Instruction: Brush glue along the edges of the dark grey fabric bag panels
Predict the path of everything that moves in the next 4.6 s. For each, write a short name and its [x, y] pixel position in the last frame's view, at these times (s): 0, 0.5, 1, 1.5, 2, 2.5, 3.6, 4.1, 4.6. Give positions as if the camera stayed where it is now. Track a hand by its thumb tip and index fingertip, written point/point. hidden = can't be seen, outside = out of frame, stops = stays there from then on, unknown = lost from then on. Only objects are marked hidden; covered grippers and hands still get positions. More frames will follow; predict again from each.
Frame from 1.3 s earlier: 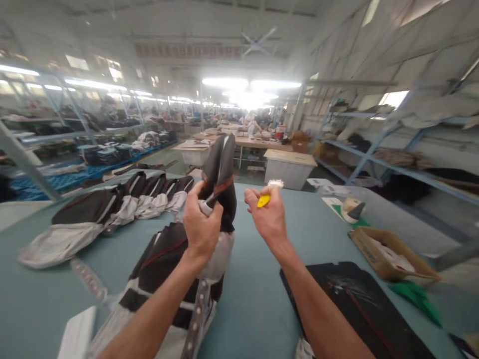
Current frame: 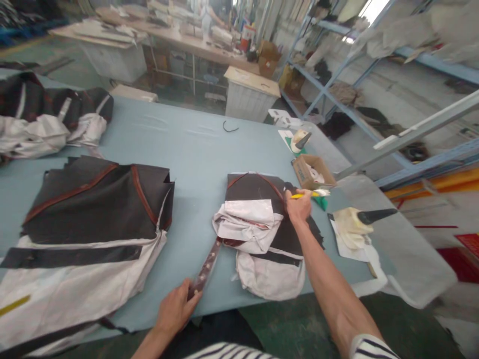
yellow-handled glue brush: [308, 194] [264, 220] [265, 225] [258, 218] [270, 216] [262, 219] [269, 223] [269, 215] [269, 208]
left hand: [195, 292]/[192, 294] [192, 319]/[195, 312] [216, 307]/[217, 307] [226, 296]/[226, 291] [242, 246]/[244, 253] [258, 239]/[257, 249] [260, 228]/[256, 240] unknown
right hand: [288, 191]/[298, 191] [252, 231]/[252, 232] [248, 236]/[254, 236] [247, 228]/[247, 230] [254, 228]/[256, 229] [256, 229]/[255, 233] [261, 232]/[259, 238] unknown

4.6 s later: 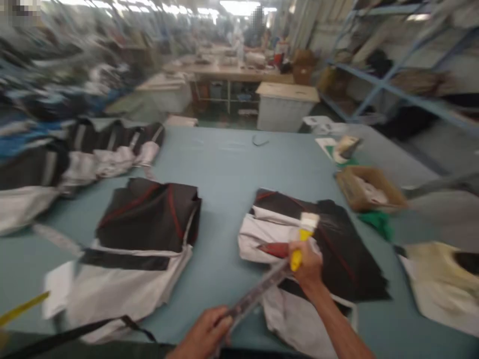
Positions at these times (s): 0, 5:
yellow-handled glue brush: [303, 238] [226, 272]
dark grey and white bag with studded strap: [278, 227] [113, 175]
left hand: [239, 318]/[234, 337] [58, 171]/[53, 169]
right hand: [288, 248]/[288, 251] [203, 272]/[220, 282]

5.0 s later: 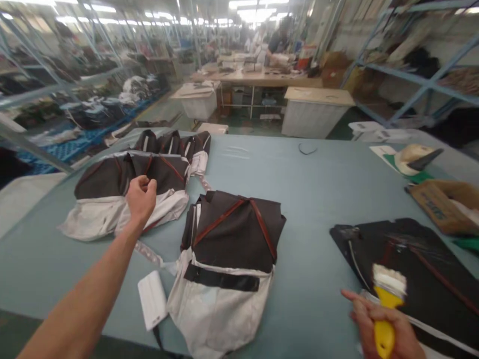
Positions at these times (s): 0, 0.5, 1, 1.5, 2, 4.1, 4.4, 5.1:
yellow-handled glue brush: [387, 307] [447, 326] outside outside [428, 241] [417, 235] [409, 236] [410, 238]
right hand: [350, 304]/[369, 317] [433, 338]/[435, 347] outside outside [429, 243]/[420, 241] [413, 234]/[403, 235] [409, 234]/[399, 236] [421, 239]/[410, 240]

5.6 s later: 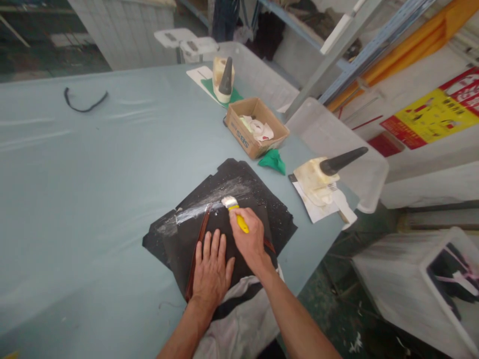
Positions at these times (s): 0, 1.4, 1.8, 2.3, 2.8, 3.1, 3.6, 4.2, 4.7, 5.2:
yellow-handled glue brush: [235, 212] [262, 204] [254, 206] [260, 202] [251, 205] [238, 209] [228, 213] [233, 211] [224, 214] [232, 212]
left hand: [228, 258]/[224, 236] [234, 248]/[224, 234] [234, 247]/[224, 234] [237, 237]/[229, 223] stops
right hand: [228, 216]/[223, 220] [258, 204]/[254, 206] [258, 203]/[253, 207] [255, 203]/[251, 206] [250, 203]/[247, 208] [238, 208]/[235, 213] [229, 211]/[226, 217] [228, 212]/[225, 217] [223, 214]/[220, 219] [227, 216]/[223, 220]

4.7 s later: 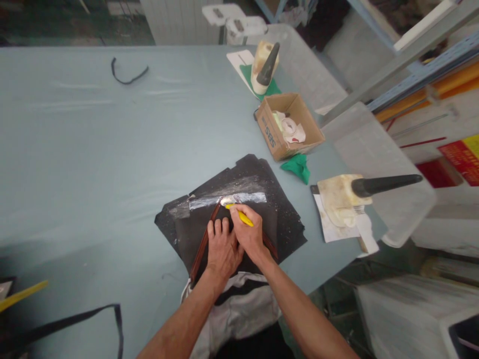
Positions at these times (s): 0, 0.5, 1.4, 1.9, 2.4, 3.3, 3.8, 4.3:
yellow-handled glue brush: [236, 210] [244, 210] [231, 203] [220, 208] [210, 215] hidden hidden [225, 216]
right hand: [236, 210]/[231, 213] [238, 212]/[234, 215] [228, 204]/[224, 210] [216, 207]/[215, 214] [208, 222]/[203, 222] unknown

